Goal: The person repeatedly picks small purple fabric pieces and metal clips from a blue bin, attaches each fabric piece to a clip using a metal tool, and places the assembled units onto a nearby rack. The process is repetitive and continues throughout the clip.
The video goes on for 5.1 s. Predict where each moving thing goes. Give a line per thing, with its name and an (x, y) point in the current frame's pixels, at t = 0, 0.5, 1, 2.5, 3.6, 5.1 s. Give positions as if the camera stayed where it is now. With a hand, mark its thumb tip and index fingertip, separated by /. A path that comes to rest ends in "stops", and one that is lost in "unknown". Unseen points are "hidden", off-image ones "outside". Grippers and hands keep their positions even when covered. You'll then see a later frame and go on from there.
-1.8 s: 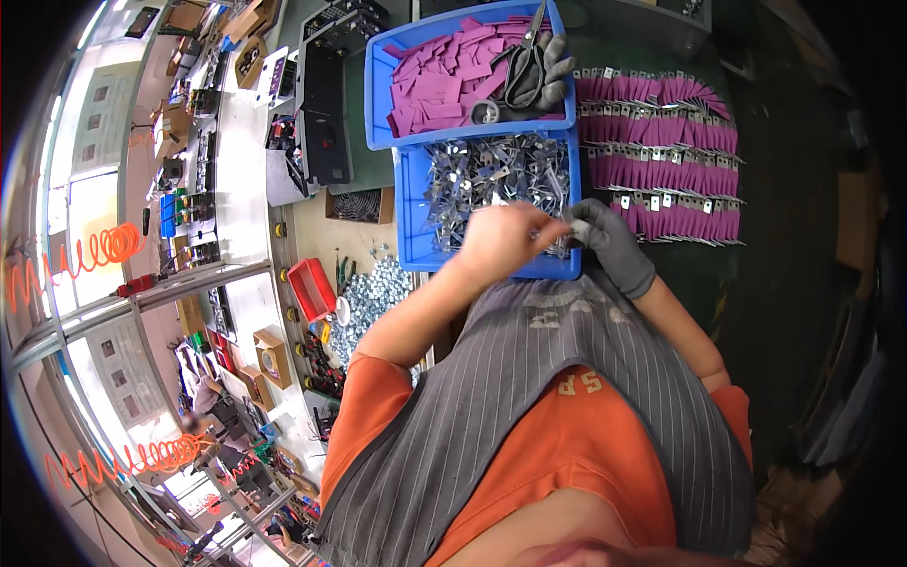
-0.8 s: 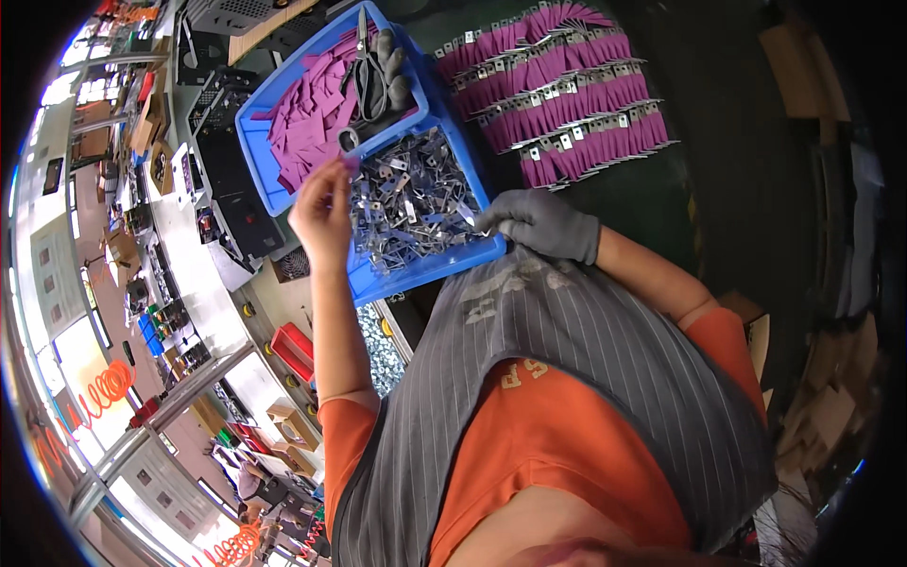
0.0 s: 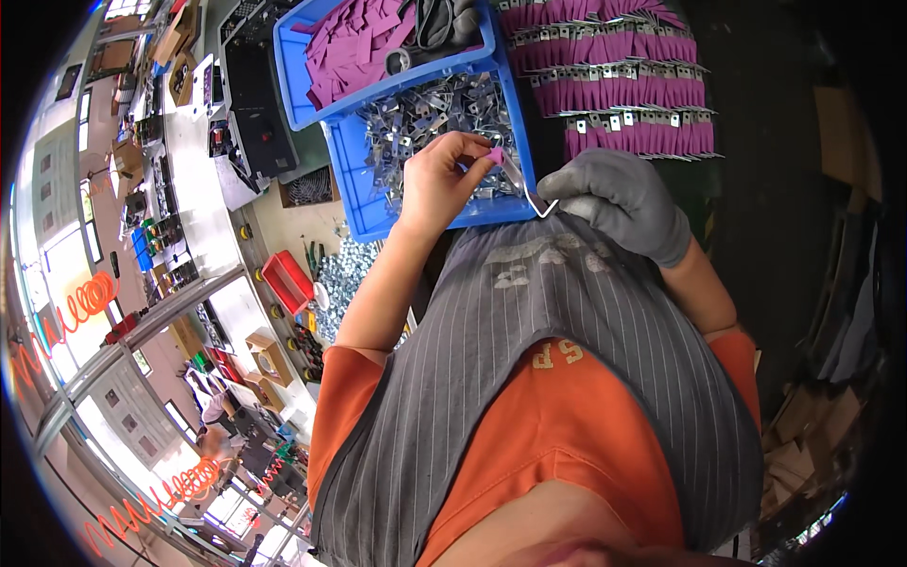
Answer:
bent metal clip: (524, 186) (533, 196) (567, 140) hidden hidden hidden
purple sleeve: (495, 155) (515, 199) (567, 135) hidden hidden hidden
bent metal clip: hidden hidden hidden (496, 173) (515, 192) (592, 150)
purple sleeve: hidden hidden hidden hidden (483, 160) (586, 141)
left hand: (494, 162)/(484, 154) (518, 209)/(517, 194) (418, 173)/(414, 155) (372, 76)/(368, 72) (482, 165)/(470, 163) (410, 148)/(408, 139)
right hand: (571, 200)/(548, 189) (550, 182)/(533, 166) (580, 167)/(581, 157) (523, 178)/(506, 174) (572, 220)/(551, 208) (590, 159)/(594, 141)

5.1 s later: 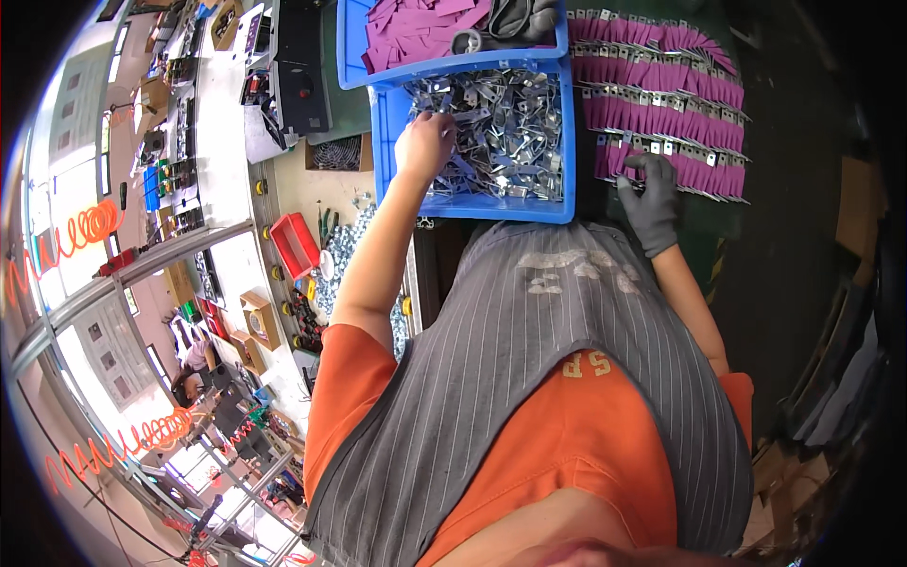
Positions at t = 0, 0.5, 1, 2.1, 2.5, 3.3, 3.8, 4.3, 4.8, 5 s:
bent metal clip: hidden (487, 127) (524, 168) (594, 176) (588, 194) (567, 200) (663, 156) (666, 148) stops
purple sleeve: hidden hidden hidden (531, 156) (540, 161) (545, 206) (663, 155) stops
bent metal clip: hidden hidden hidden hidden hidden hidden hidden (511, 161) (537, 161) (535, 173)
left hand: (450, 133)/(450, 123) (484, 132)/(476, 126) (510, 137)/(505, 129) (525, 161)/(526, 153) (538, 164)/(526, 161) (553, 216)/(554, 198) (511, 172)/(517, 159) (493, 170)/(490, 162) (474, 80)/(475, 54) (462, 22)/(451, 9)
right hand: (626, 178)/(633, 161) (604, 182)/(607, 161) (549, 175)/(541, 161) (635, 172)/(619, 144) (629, 194)/(620, 171) (583, 184)/(570, 169) (670, 168)/(675, 156) (581, 169)/(576, 147) (571, 183)/(554, 170) (580, 189)/(558, 179)

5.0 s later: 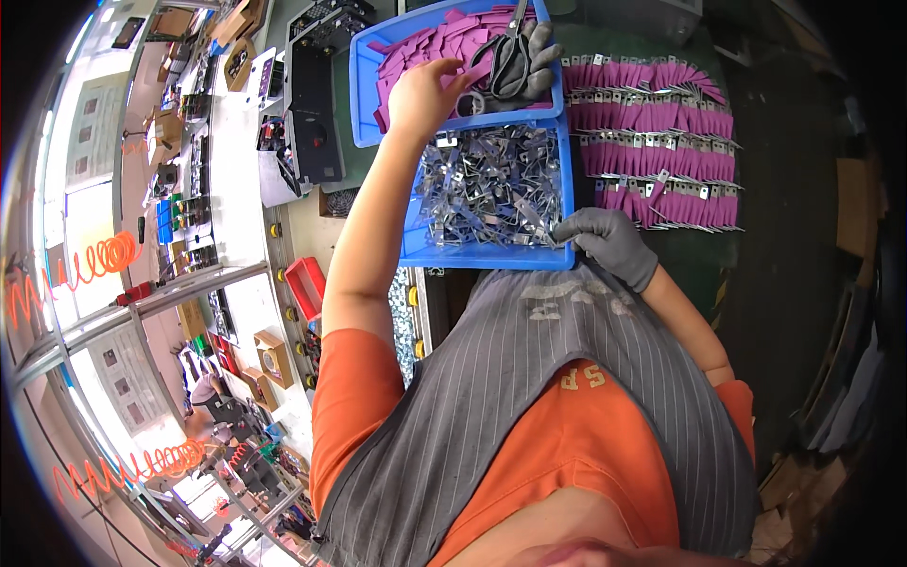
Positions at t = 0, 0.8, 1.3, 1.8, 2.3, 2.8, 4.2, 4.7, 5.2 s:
bent metal clip: (539, 224) (595, 215) (594, 232) (583, 251) (593, 238) hidden hidden hidden hidden
purple sleeve: hidden (536, 194) (549, 211) (565, 253) (588, 229) (672, 202) hidden hidden hidden
bent metal clip: hidden hidden hidden hidden hidden (497, 175) (554, 235) (554, 234) (555, 242)
purple sleeve: hidden hidden hidden hidden hidden hidden (446, 91) (483, 158) (537, 168)
left hand: (468, 80)/(457, 66) (534, 198)/(527, 194) (550, 219)/(551, 203) (568, 263)/(570, 251) (574, 240)/(581, 220) (500, 189)/(496, 174) (434, 90)/(434, 81) (443, 133)/(458, 130) (528, 185)/(524, 173)
right hand: (580, 236)/(560, 229) (640, 222)/(624, 226) (634, 232)/(622, 236) (594, 236)/(588, 231) (620, 240)/(618, 225) (673, 202)/(679, 187) (571, 236)/(557, 228) stops

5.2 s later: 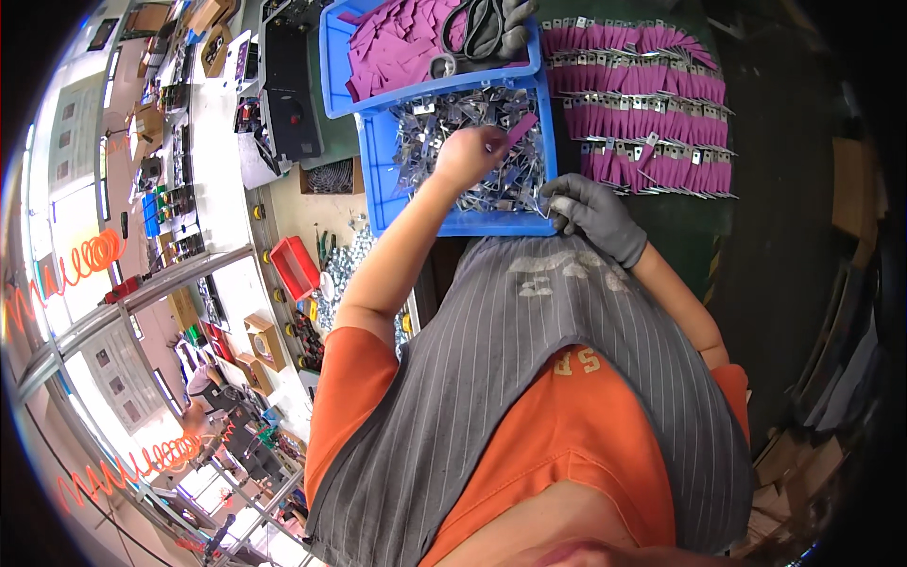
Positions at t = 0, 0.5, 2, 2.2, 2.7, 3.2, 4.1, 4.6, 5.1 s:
bent metal clip: (539, 207) (535, 203) (571, 206) (583, 211) (593, 218) (633, 184) hidden hidden hidden
purple sleeve: (517, 132) (516, 164) (533, 173) (535, 184) (551, 211) (629, 170) hidden hidden hidden
bent metal clip: hidden hidden hidden hidden hidden hidden (501, 160) (531, 200) (524, 197)
left hand: (508, 149)/(504, 138) (507, 164)/(502, 163) (536, 178)/(521, 173) (537, 186)/(534, 173) (555, 225)/(558, 204) (546, 207)/(548, 179) (493, 141)/(494, 156) (424, 74)/(422, 70) (392, 62)/(393, 51)
right hand: (555, 201)/(543, 194) (556, 202)/(543, 196) (610, 222)/(594, 201) (622, 218)/(604, 196) (623, 200)/(604, 186) (644, 187)/(643, 177) (563, 192)/(559, 164) (545, 193)/(541, 192) (544, 202)/(534, 197)

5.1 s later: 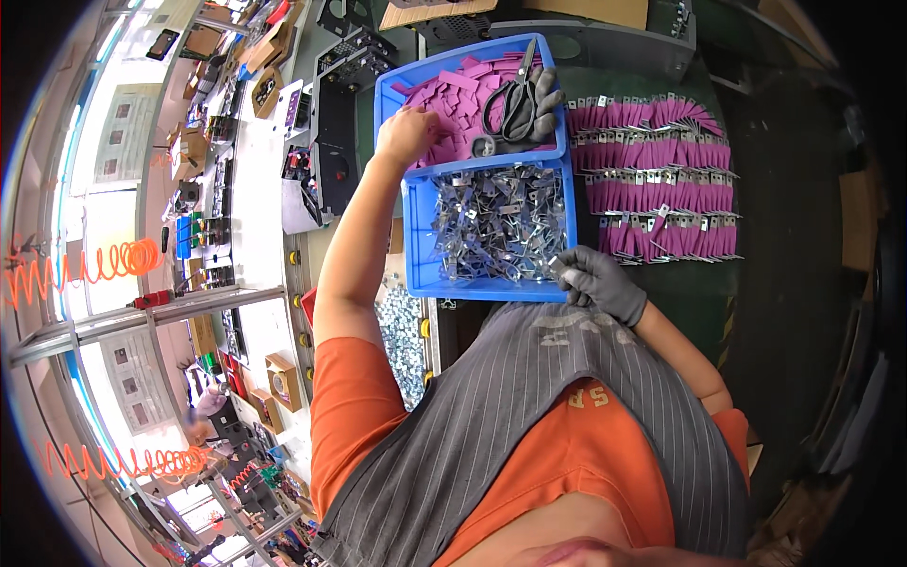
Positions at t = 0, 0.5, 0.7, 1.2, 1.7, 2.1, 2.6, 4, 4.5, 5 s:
bent metal clip: (547, 266) (550, 248) (568, 251) (580, 277) (590, 288) (584, 284) (604, 243) hidden (680, 214) (680, 214)
purple sleeve: (437, 132) (489, 171) (530, 218) (549, 249) (557, 278) (567, 289) (601, 236) hidden (680, 214) (680, 214)
bent metal clip: hidden hidden hidden hidden hidden hidden hidden (544, 252) (547, 253) (587, 257)
purple sleeve: hidden hidden hidden hidden hidden hidden hidden hidden (439, 123) (551, 234)
left hand: (436, 134)/(438, 124) (487, 176)/(489, 182) (527, 226)/(523, 222) (554, 251)/(549, 241) (565, 290)/(571, 273) (574, 301)/(581, 278) (535, 255)/(537, 219) (449, 128)/(455, 120) (438, 111)/(440, 108) (549, 235)/(537, 234)
right hand: (564, 271)/(556, 267) (585, 271)/(573, 261) (604, 278)/(596, 266) (620, 295)/(608, 291) (631, 277)/(617, 277) (596, 278)/(584, 272) (631, 254)/(629, 243) (572, 267)/(566, 260) (575, 267)/(567, 259) (632, 271)/(621, 254)

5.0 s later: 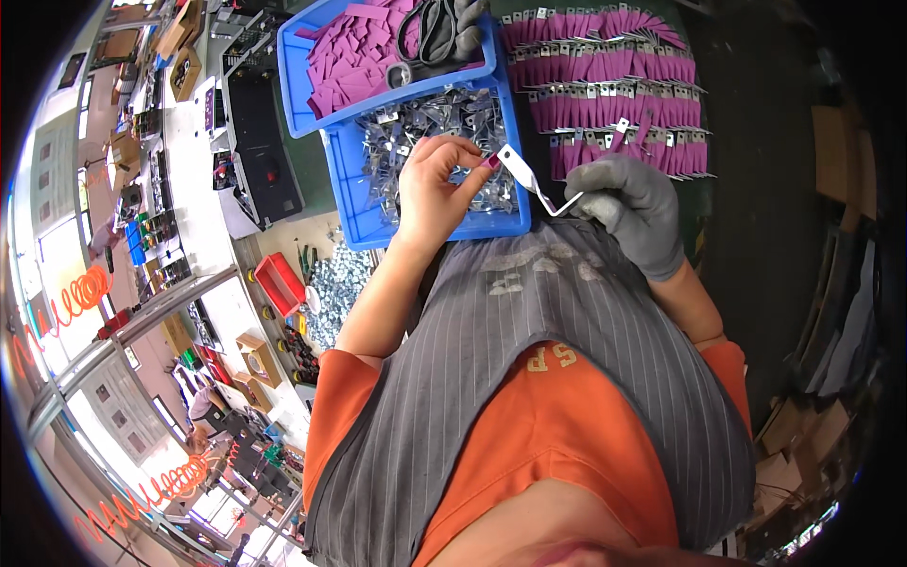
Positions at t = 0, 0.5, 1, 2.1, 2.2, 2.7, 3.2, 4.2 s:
bent metal clip: (534, 189) (547, 207) (538, 187) hidden hidden hidden hidden hidden
purple sleeve: (490, 163) (507, 200) (528, 171) hidden hidden hidden hidden hidden
bent metal clip: hidden hidden hidden hidden hidden (453, 149) (510, 193) (503, 224)
left hand: (489, 165)/(474, 165) (514, 212)/(518, 186) (540, 223)/(539, 201) (483, 437)/(490, 439) (501, 202)/(502, 197) (463, 176)/(458, 171) (506, 220)/(502, 205) (333, 75)/(330, 64)
right hand: (591, 201)/(576, 182) (589, 187)/(569, 173) (568, 188)/(561, 175) (545, 191)/(536, 175) (547, 188)/(538, 172) (547, 185)/(538, 168) (524, 198)/(506, 180) (530, 245)/(516, 241)

